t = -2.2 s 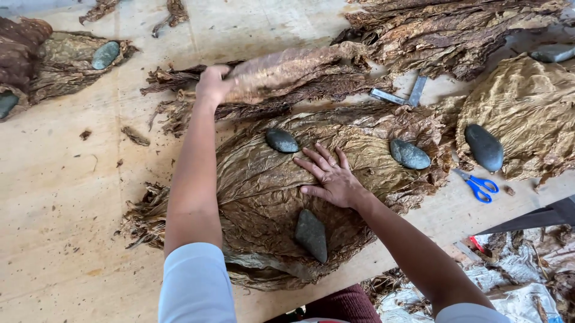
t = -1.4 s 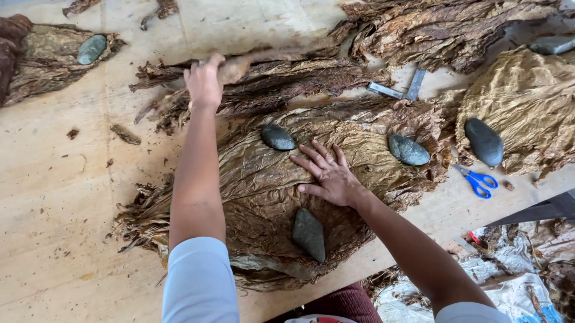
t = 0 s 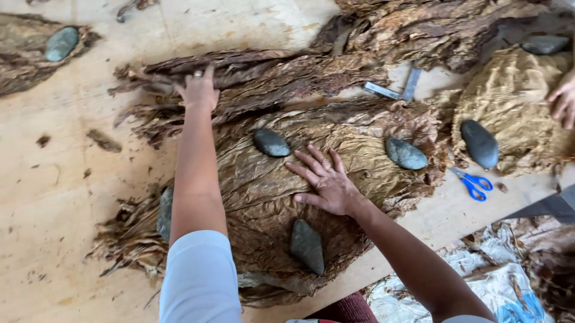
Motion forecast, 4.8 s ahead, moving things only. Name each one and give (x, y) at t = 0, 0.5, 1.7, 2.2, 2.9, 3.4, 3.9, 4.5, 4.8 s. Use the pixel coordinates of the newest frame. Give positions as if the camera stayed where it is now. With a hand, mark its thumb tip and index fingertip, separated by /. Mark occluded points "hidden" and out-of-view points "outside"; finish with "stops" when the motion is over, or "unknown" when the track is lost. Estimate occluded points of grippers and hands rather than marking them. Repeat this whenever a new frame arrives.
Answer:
large golden-brown tobacco leaf: hidden hidden hidden hidden (181, 169) (166, 213) (186, 195) (199, 207) (179, 225)
left hand: (219, 91)/(212, 71) outside unknown
right hand: (292, 201)/(287, 164) (294, 204)/(288, 167) (295, 200)/(288, 164) (287, 184)/(279, 160) (256, 239)/(254, 230) (308, 245)/(314, 243) (328, 263)/(344, 277) outside/(427, 307) (415, 308)/(412, 288)

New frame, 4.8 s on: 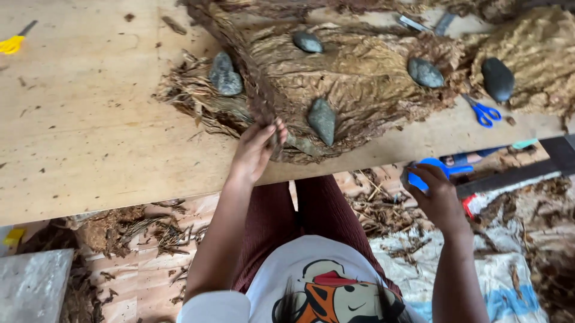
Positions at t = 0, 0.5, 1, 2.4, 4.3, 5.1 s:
large golden-brown tobacco leaf: (235, 49) (237, 42) (235, 24) (275, 96) (262, 70) (359, 62)
left hand: (274, 127)/(276, 119) (276, 115)/(256, 93) (234, 61)/(231, 41) (219, 127)/(223, 127) (171, 45)/(171, 48) (297, 33)/(291, 39)
right hand: (405, 188)/(406, 171) (334, 163)/(330, 152) (355, 171)/(352, 157) (280, 118)/(264, 99) (344, 108)/(340, 103) (374, 122)/(383, 101)

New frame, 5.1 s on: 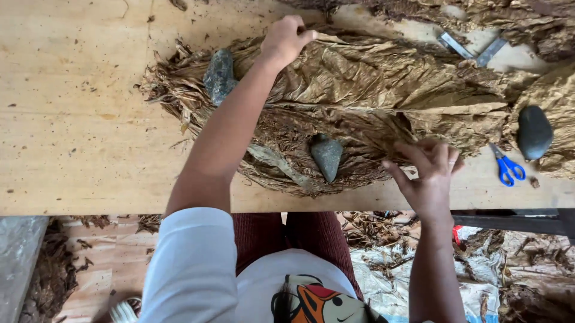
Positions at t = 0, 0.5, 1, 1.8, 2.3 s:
large golden-brown tobacco leaf: (382, 90) (376, 94) (368, 97) (356, 101) (355, 108)
left hand: (316, 35)/(307, 40) (266, 70)/(264, 74) (249, 55)/(261, 60) (268, 131)/(272, 77) (252, 131)/(256, 91)
right hand: (383, 166)/(398, 144) (275, 126)/(276, 116) (284, 118)/(276, 108) (271, 127)/(261, 126) (202, 109)/(204, 68)

